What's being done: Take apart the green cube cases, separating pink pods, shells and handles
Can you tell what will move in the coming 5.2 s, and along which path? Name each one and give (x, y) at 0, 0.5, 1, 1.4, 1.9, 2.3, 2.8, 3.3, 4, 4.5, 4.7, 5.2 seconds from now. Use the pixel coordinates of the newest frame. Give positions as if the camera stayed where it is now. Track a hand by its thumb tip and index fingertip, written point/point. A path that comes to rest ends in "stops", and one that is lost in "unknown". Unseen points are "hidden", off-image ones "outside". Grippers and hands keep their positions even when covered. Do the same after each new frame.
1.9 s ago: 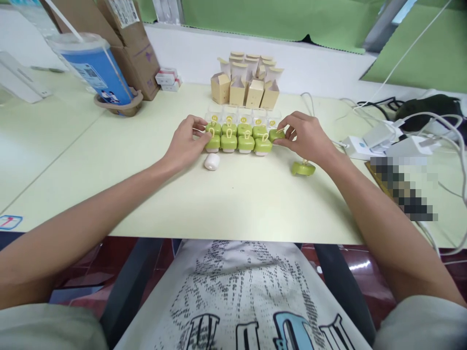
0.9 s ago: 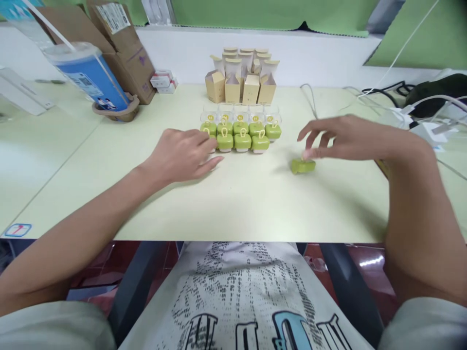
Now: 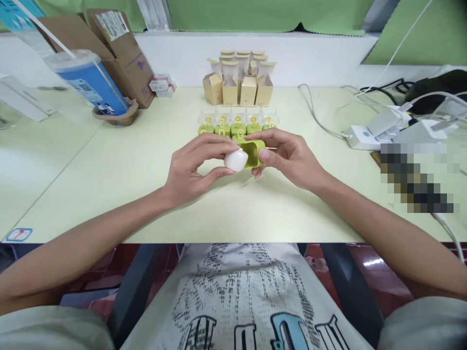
pale pink pod: (236, 160) (233, 164) (234, 170) (231, 164) (230, 159) (237, 160) (238, 169) (238, 168) (240, 159) (242, 157) (269, 113) (267, 125)
green case shell with loop handle: (253, 154) (250, 159) (245, 164) (239, 155) (239, 152) (243, 148) (245, 155) (244, 157) (249, 157) (254, 159) (281, 119) (276, 131)
left hand: (238, 171)/(237, 151) (236, 175)/(230, 155) (246, 192)/(242, 162) (246, 179)/(230, 157) (246, 185)/(232, 153) (244, 180)/(242, 153) (245, 182)/(244, 163) (243, 187)/(246, 159) (243, 184)/(245, 146) (241, 174)/(239, 145) (245, 183)/(247, 183) (222, 157)/(225, 152)
right hand: (256, 155)/(245, 142) (249, 172)/(239, 150) (247, 167)/(242, 153) (237, 179)/(245, 160) (238, 179)/(244, 162) (244, 175)/(246, 161) (244, 181)/(246, 174) (246, 184)/(246, 176) (242, 179)/(236, 146) (237, 183)/(241, 143) (261, 142)/(275, 110) (262, 153)/(269, 116)

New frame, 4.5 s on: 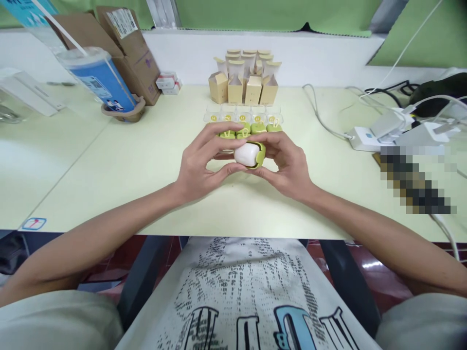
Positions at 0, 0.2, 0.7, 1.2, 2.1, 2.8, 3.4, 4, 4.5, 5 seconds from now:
pale pink pod: (247, 155) (274, 112) (271, 124) (289, 111) hidden hidden hidden hidden hidden hidden
green case shell with loop handle: (258, 157) (285, 118) (280, 130) (301, 105) (278, 143) (278, 143) (277, 146) (277, 147) (280, 144) (278, 141)
left hand: (246, 170)/(245, 143) (249, 179)/(251, 179) (228, 154)/(230, 149) (205, 120)/(193, 112) (203, 136)/(200, 126) (217, 154)/(208, 123) (225, 148)/(208, 119) (221, 142)/(209, 123) (213, 133)/(208, 125) (210, 130)/(208, 124)
right hand: (241, 179)/(246, 141) (265, 140)/(280, 110) (266, 151)/(273, 116) (298, 122)/(294, 98) (278, 147)/(277, 139) (276, 150)/(277, 132) (285, 125)/(297, 125) (275, 157)/(276, 143) (279, 142)/(280, 145) (279, 130)/(278, 132)

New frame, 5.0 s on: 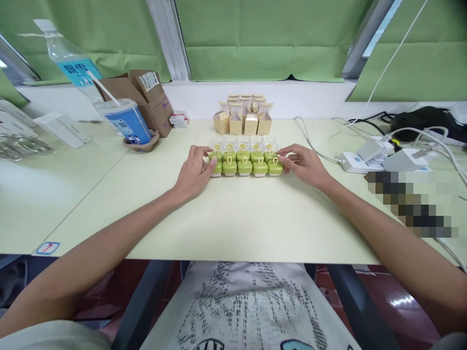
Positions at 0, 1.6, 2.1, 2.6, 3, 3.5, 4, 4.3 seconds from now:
blue drink cup with straw and holder: (128, 122) (125, 123) (149, 177) (214, 317) (214, 321) (203, 310) (125, 136) (121, 126)
left hand: (215, 159)/(213, 154) (150, 130)/(121, 128) unknown
right hand: (275, 159)/(275, 159) (284, 149)/(283, 153) (282, 152)/(281, 155) (283, 155)/(280, 156) stops

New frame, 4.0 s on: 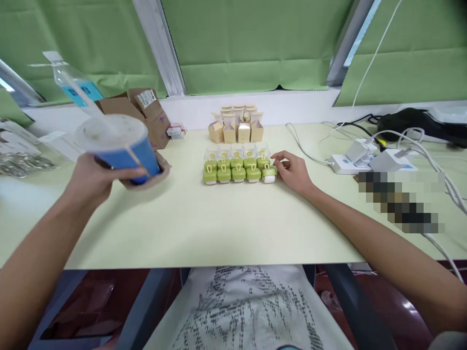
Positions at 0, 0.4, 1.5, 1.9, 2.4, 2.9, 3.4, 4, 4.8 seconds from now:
blue drink cup with straw and holder: (125, 151) (122, 140) (131, 135) stops
green cube case: (211, 165) (211, 165) (211, 165) (211, 165) (211, 165) (211, 165) (211, 165) (211, 165) (204, 134)
left hand: (153, 168)/(129, 151) (142, 141)/(119, 142) (192, 193)/(180, 179) (165, 291)/(172, 276) (171, 305)/(181, 287) (151, 326)/(171, 297) (196, 152)/(200, 147) (196, 158)/(198, 156) (204, 129)/(201, 131)
right hand: (274, 163)/(270, 161) (275, 163)/(271, 161) (309, 174)/(310, 179) (335, 292)/(340, 285) (346, 314)/(353, 333) outside/(357, 349) (258, 177)/(280, 155) (265, 177)/(273, 168) (290, 162)/(288, 162)

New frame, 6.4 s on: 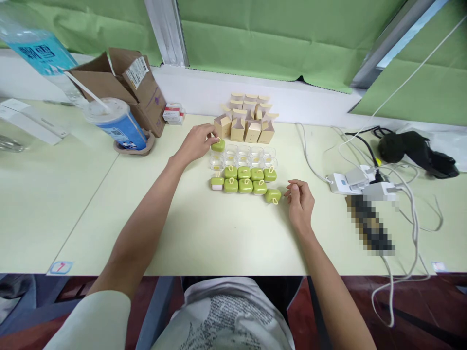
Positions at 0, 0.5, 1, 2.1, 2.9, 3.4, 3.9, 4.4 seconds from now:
green cube case: (217, 183) (217, 183) (217, 183) (217, 183) (211, 157) (216, 157) (218, 159) (214, 160)
left hand: (216, 140)/(216, 141) (213, 143)/(215, 145) (220, 148)/(216, 145) (217, 168)/(214, 163) (204, 148)/(202, 152) (209, 148)/(211, 151) (208, 150)/(213, 153) (208, 151)/(214, 154)

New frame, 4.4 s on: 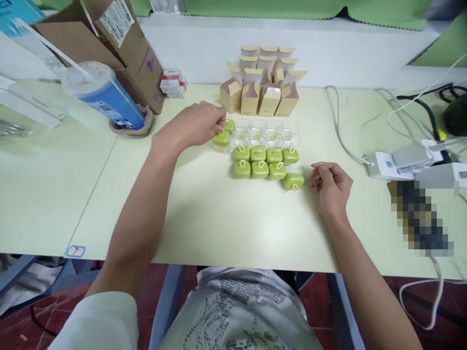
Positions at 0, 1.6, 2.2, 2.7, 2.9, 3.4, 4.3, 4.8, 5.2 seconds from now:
green cube case: (242, 154) (242, 154) (242, 154) (242, 154) (242, 154) (241, 153) (259, 93) (241, 105) (243, 120)
left hand: (213, 128)/(220, 131) (228, 145)/(224, 144) (224, 150)/(226, 124) (229, 162)/(236, 110) (228, 157)/(235, 114) (230, 157)/(236, 123) (242, 155)/(247, 115) (244, 152)/(242, 112) (245, 152)/(247, 112)
right hand: (316, 163)/(311, 168) (312, 165)/(305, 171) (313, 171)/(305, 175) (320, 169)/(313, 171) (321, 141)/(310, 144) (243, 144)/(238, 145) (260, 73)/(263, 92) (245, 89)/(250, 97) (238, 129)/(237, 118)

